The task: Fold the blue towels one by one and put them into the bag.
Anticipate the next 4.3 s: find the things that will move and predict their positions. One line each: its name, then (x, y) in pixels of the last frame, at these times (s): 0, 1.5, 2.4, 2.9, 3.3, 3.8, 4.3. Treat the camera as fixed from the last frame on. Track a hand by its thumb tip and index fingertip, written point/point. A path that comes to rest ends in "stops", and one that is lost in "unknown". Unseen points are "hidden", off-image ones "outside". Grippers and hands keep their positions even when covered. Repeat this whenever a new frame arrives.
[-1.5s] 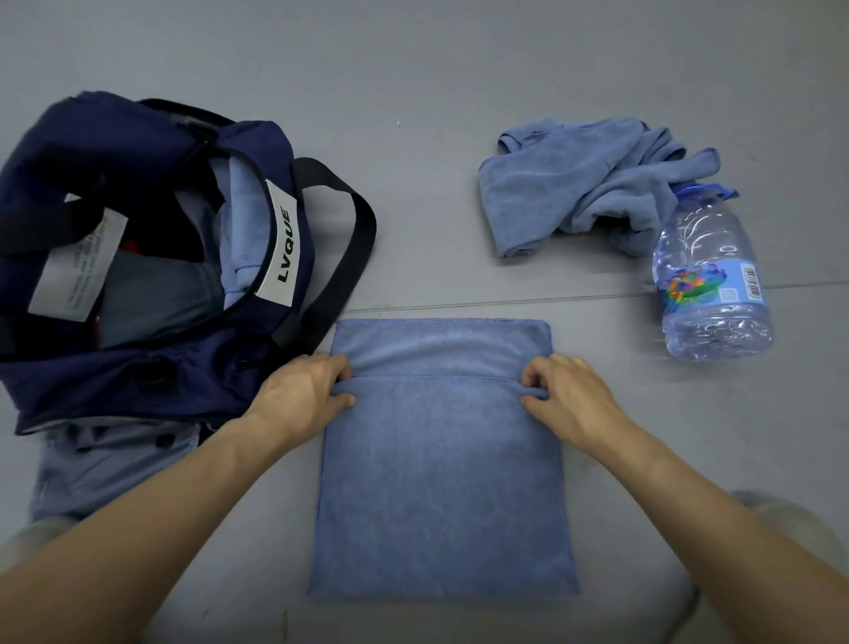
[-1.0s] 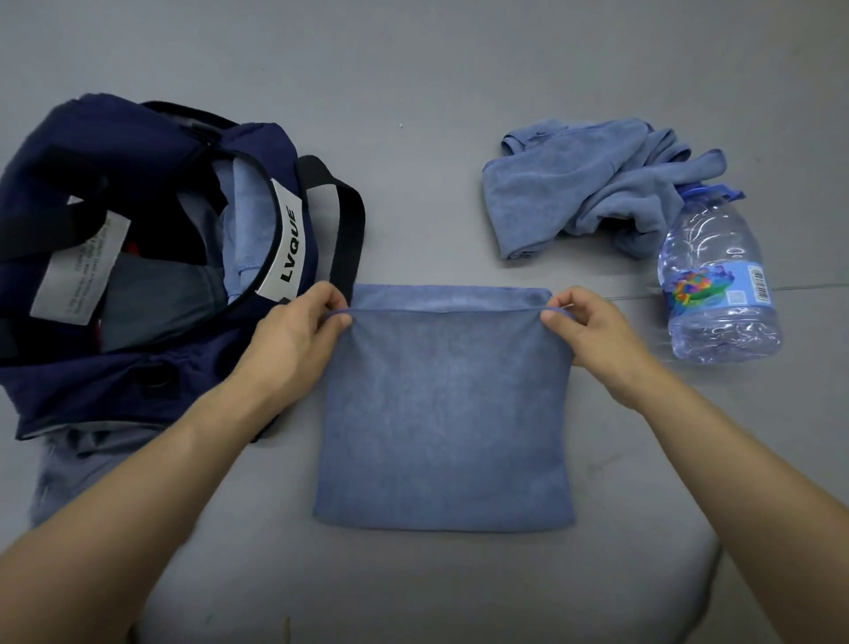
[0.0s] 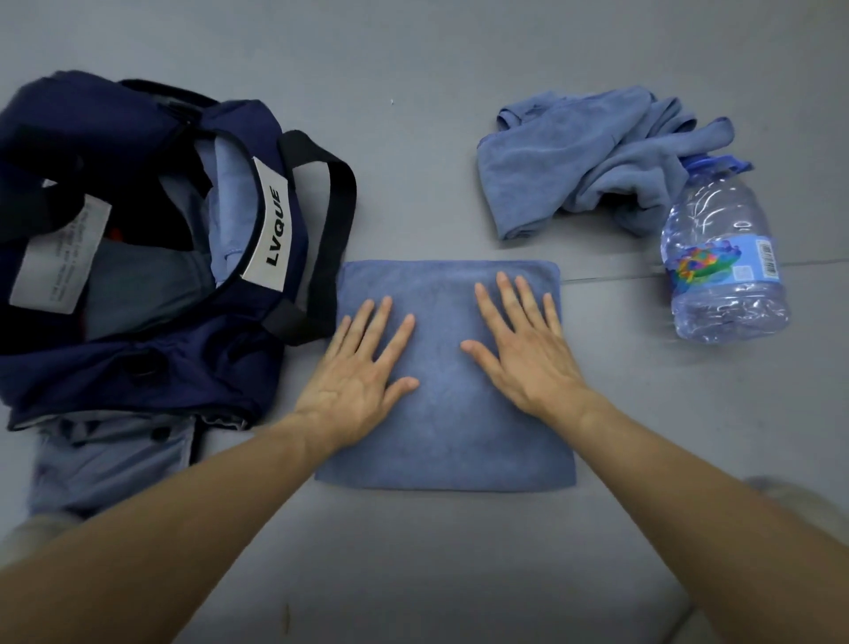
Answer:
blue towel: (447, 376) (452, 326) (443, 324) (449, 367) (444, 366) (445, 360) (443, 339)
left hand: (411, 378)/(405, 318) (348, 288)/(365, 272) (389, 342)/(383, 290) (425, 371)/(426, 332) (393, 480)/(411, 427) (397, 443)/(399, 423) (417, 366)/(390, 382)
right hand: (470, 344)/(483, 289) (545, 318)/(531, 290) (483, 351)/(488, 299) (441, 456)/(474, 406) (468, 477)/(461, 419) (451, 491)/(451, 434) (476, 356)/(509, 380)

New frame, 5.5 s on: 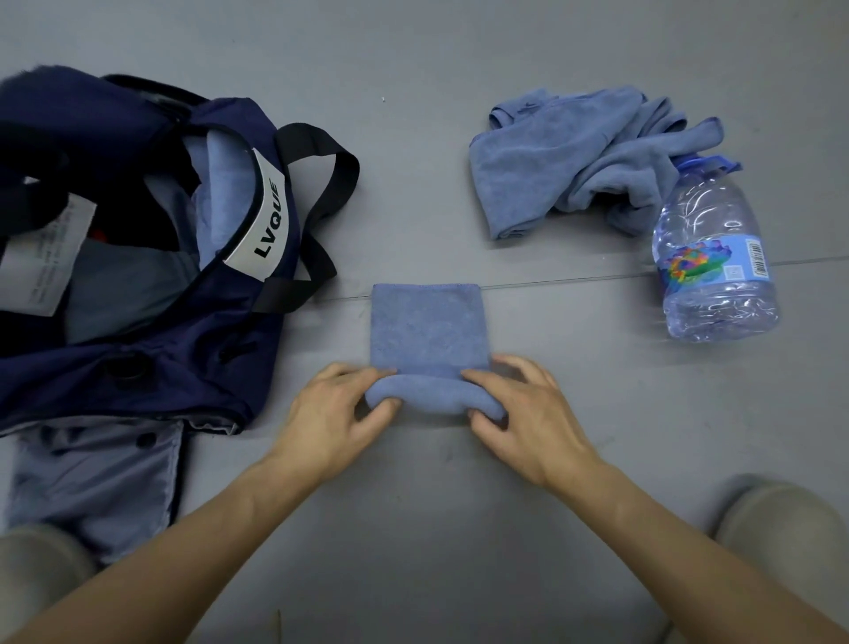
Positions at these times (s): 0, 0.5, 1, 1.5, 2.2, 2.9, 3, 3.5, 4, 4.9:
blue towel: (430, 351) (421, 363) (421, 360) (416, 361) (404, 354) (399, 336) (389, 327) (135, 184) (145, 198) (182, 208)
left hand: (389, 397)/(393, 387) (385, 352)/(369, 333) (385, 389)/(389, 344) (375, 350)/(366, 317) (370, 360)/(343, 327) (391, 310)/(378, 247) (380, 297)/(367, 228) (110, 175)/(114, 99) (127, 193)/(139, 144) (174, 213)/(171, 171)
right hand: (479, 411)/(469, 370) (463, 357)/(471, 317) (460, 403)/(449, 339) (437, 377)/(450, 352) (420, 382)/(425, 332) (400, 345)/(411, 272) (384, 334)/(395, 255) (104, 183)/(135, 87) (207, 168)/(222, 152) (218, 222)/(228, 151)

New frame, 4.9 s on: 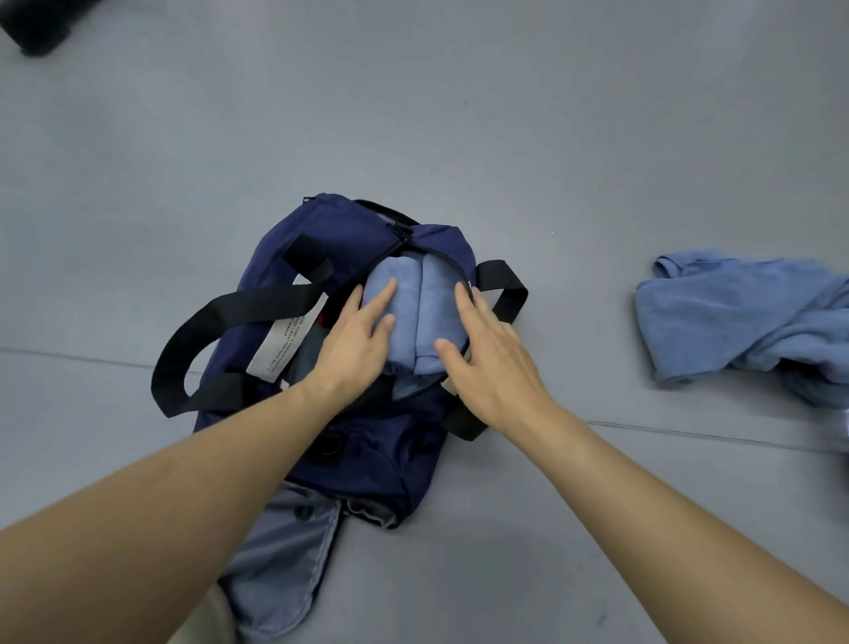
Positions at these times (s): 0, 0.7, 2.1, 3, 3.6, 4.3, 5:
blue towel: (714, 311) (714, 311) outside outside outside (836, 594) (736, 549)
left hand: (389, 314)/(392, 280) (616, 324)/(634, 286) outside unknown
right hand: (443, 336)/(460, 279) (685, 384)/(686, 341) unknown

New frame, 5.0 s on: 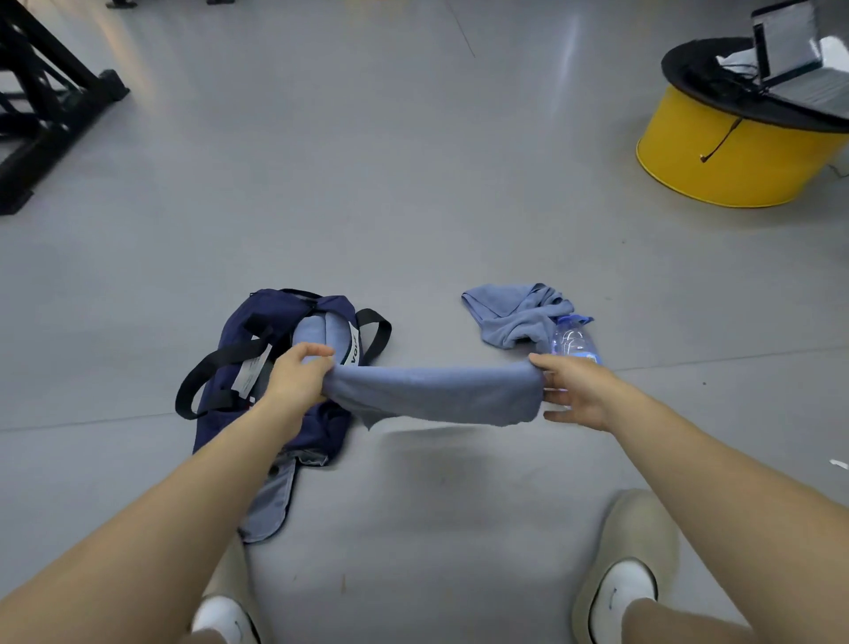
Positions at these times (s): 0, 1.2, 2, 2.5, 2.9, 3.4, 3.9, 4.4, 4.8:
blue towel: (435, 394) (441, 427) (441, 440) (436, 430) (434, 430) (436, 430) (440, 407) (436, 407) (437, 417)
left hand: (327, 360)/(335, 355) (376, 489)/(382, 481) (386, 439)/(381, 425) (392, 367)/(387, 356) (377, 372)/(373, 367) (380, 375)/(377, 376) (390, 347)/(388, 348) (379, 382)/(382, 379) (377, 421)/(374, 424)
right hand: (529, 362)/(525, 369) (508, 491)/(509, 493) (487, 383)/(488, 383) (477, 380)/(478, 384) (478, 372)/(480, 373) (476, 370)/(480, 370) (488, 355)/(488, 358) (496, 394)/(488, 390) (497, 437)/(496, 436)

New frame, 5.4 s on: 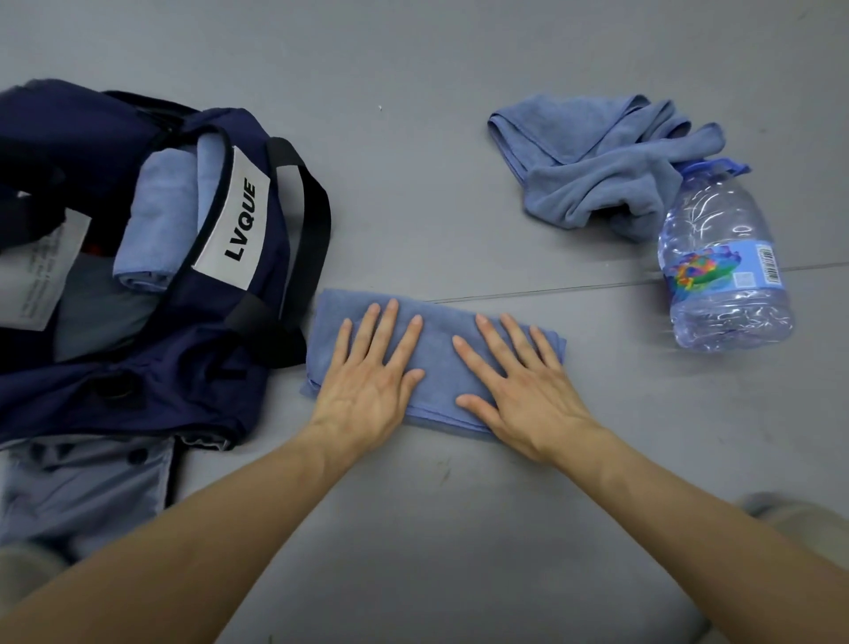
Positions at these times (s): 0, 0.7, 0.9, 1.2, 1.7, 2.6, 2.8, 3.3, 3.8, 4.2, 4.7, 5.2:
blue towel: (435, 364) (425, 366) (422, 348) (421, 353) (421, 346) (418, 344) (422, 348) (422, 344) stops
left hand: (414, 369)/(410, 322) (408, 459)/(412, 405) (383, 445)/(395, 406) (380, 465)/(393, 419) (384, 462)/(389, 418) (387, 378)/(362, 366) (380, 411)/(403, 384) (382, 410)/(391, 376) (388, 357)/(367, 366) (393, 373)/(401, 344) (377, 382)/(384, 328) (378, 335)/(369, 279)
right hand: (463, 394)/(465, 341) (455, 481)/(451, 410) (428, 462)/(437, 389) (460, 482)/(452, 412) (459, 436)/(448, 409) (450, 400)/(455, 374) (448, 444)/(457, 375) (455, 427)/(460, 374) (451, 370)/(464, 321) (437, 402)/(440, 338) (452, 393)/(453, 339) (440, 343)/(454, 277)

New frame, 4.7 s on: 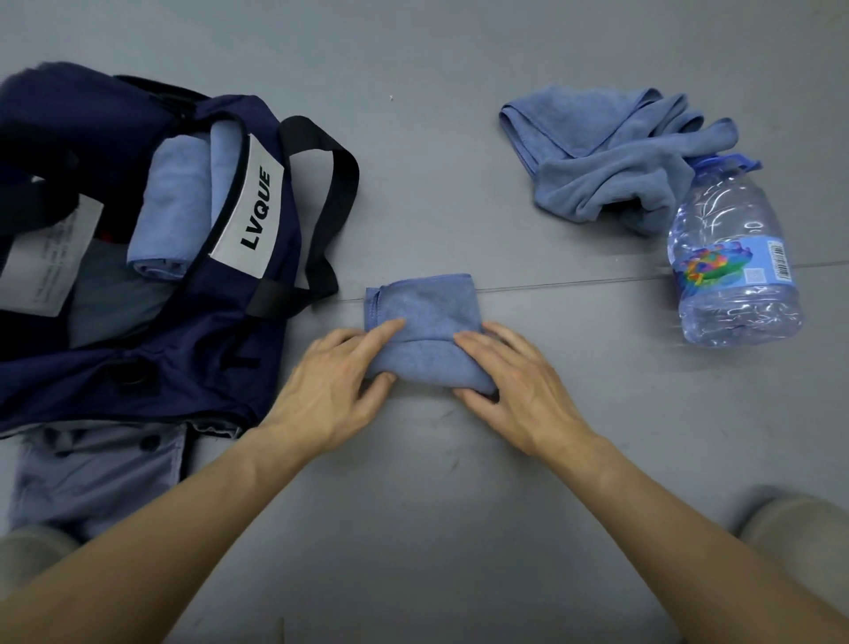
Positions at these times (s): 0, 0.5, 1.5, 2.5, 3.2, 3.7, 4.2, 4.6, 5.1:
blue towel: (426, 336) (429, 331) (416, 331) (81, 147) (170, 171) (156, 287) (141, 264) (87, 232) (92, 252)
left hand: (388, 372)/(395, 319) (390, 326)/(381, 270) (371, 327)/(338, 275) (79, 145)/(52, 50) (167, 184)/(166, 114) (152, 297)/(193, 238) (126, 275)/(176, 220) (68, 240)/(89, 164) (69, 261)/(81, 198)
right hand: (461, 385)/(463, 331) (451, 335)/(466, 269) (421, 375)/(447, 319) (197, 157)/(190, 126) (219, 163)/(227, 118) (211, 191)/(221, 141) (220, 304)/(200, 249) (202, 301)/(211, 285) (202, 297)/(212, 288)

